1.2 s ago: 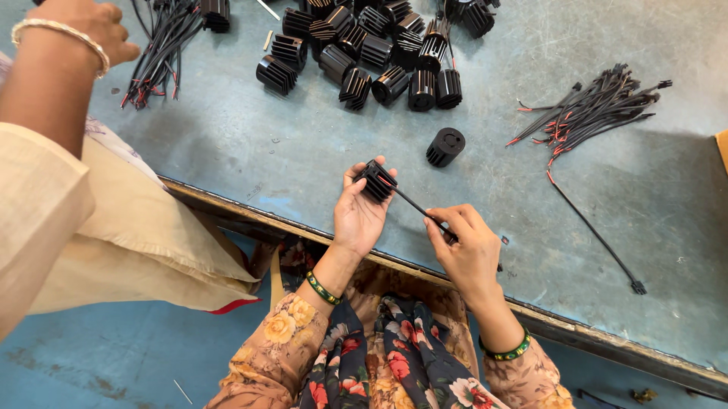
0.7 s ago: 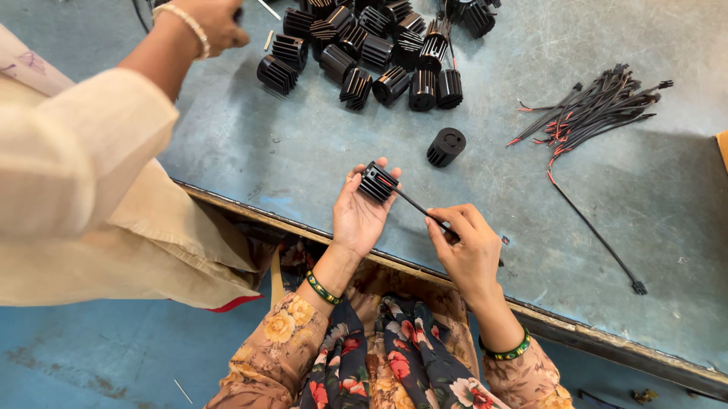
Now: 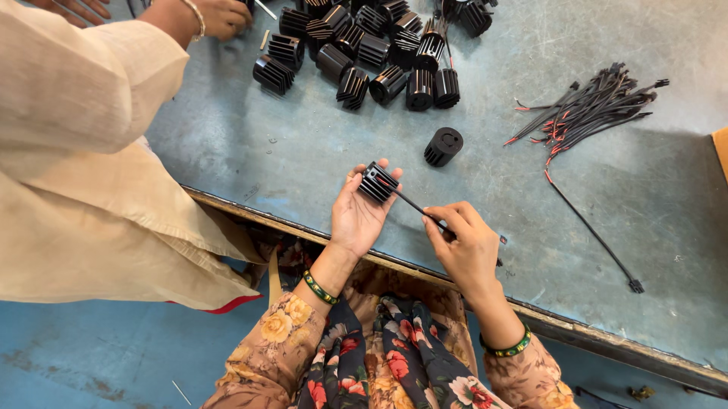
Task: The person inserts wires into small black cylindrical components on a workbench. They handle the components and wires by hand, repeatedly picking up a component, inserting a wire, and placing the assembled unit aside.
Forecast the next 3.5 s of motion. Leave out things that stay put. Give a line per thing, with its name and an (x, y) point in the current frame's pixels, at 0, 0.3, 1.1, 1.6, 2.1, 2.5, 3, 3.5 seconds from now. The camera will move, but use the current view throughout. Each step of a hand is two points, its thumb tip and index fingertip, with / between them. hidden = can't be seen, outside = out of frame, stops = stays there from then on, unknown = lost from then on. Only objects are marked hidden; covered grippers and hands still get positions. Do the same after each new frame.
left hand: (356, 174)/(364, 167) (359, 175)/(367, 167) (366, 180)/(373, 168) (366, 180)/(373, 169) (369, 182)/(376, 169) stops

